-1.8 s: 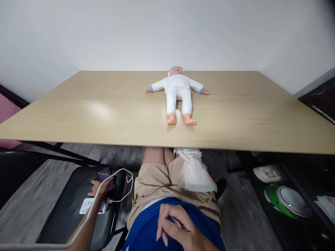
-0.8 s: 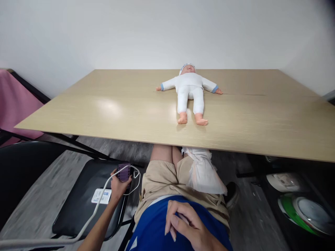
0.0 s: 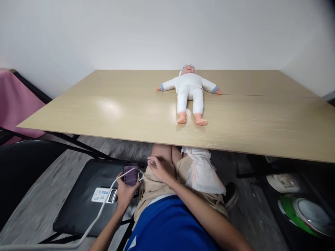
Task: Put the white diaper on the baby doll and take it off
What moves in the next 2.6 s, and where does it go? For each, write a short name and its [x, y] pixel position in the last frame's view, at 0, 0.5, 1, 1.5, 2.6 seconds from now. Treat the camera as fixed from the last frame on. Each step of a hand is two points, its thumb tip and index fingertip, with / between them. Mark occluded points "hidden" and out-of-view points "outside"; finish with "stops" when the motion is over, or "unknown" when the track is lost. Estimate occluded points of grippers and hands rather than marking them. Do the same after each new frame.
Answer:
dark smartphone: [131, 177] [133, 177] [134, 178] [138, 179] [140, 187]
left hand: [138, 180]/[123, 173] [141, 180]/[126, 173] [142, 180]/[127, 172] [138, 179]/[130, 173] [132, 169]/[130, 179]
right hand: [149, 164]/[148, 161] [135, 169]/[135, 166] [149, 167]/[149, 168] [137, 195]/[136, 186] [144, 183]/[144, 192]

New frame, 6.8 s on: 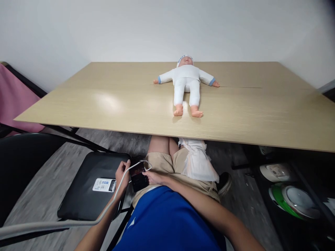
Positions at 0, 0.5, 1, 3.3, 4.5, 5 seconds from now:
left hand: [130, 161]/[127, 170] [129, 161]/[127, 170] [129, 162]/[128, 170] [129, 161]/[126, 170] [134, 169]/[137, 166] [137, 172]/[136, 165]
right hand: [144, 170]/[143, 182] [144, 170]/[145, 181] [152, 161]/[149, 172] unknown

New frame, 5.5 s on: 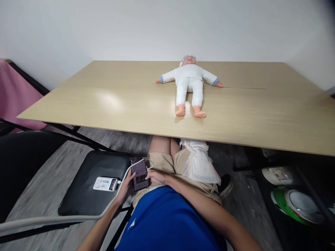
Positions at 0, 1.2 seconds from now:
right hand: [151, 169]/[156, 176] [140, 182]/[137, 176]

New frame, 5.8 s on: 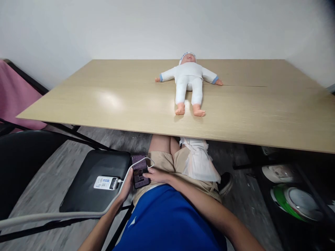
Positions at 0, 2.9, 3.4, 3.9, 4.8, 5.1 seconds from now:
dark smartphone: [141, 172] [121, 162] [118, 162] stops
white diaper: [198, 160] [198, 160] [198, 160] [198, 160] [196, 159] [219, 173]
left hand: [134, 167]/[142, 164] [116, 159]/[122, 159] unknown
right hand: [145, 169]/[145, 177] [157, 177]/[152, 179] [167, 172]/[161, 176] [209, 165]/[206, 165] [202, 156]/[200, 158] [235, 188]/[224, 172]

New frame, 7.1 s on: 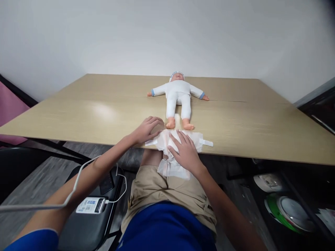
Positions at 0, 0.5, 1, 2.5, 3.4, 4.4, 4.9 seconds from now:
white diaper: [176, 153] [176, 152] [175, 149] [176, 106] [176, 106] [175, 106] [177, 95]
baby doll in white outfit: [178, 93] [178, 93] [177, 93] [174, 78] [175, 88] [175, 83] [175, 83]
left hand: [161, 132]/[164, 127] [165, 120]/[183, 115] [179, 124]/[185, 122] [185, 68]/[184, 63] [160, 116]/[171, 109] [169, 114]/[168, 113] [172, 80]/[170, 86]
right hand: [170, 147]/[170, 134] [169, 147]/[169, 134] [169, 147]/[169, 133] [176, 96]/[175, 98] [196, 114]/[187, 113] [185, 119]/[184, 109] [185, 86]/[184, 90]

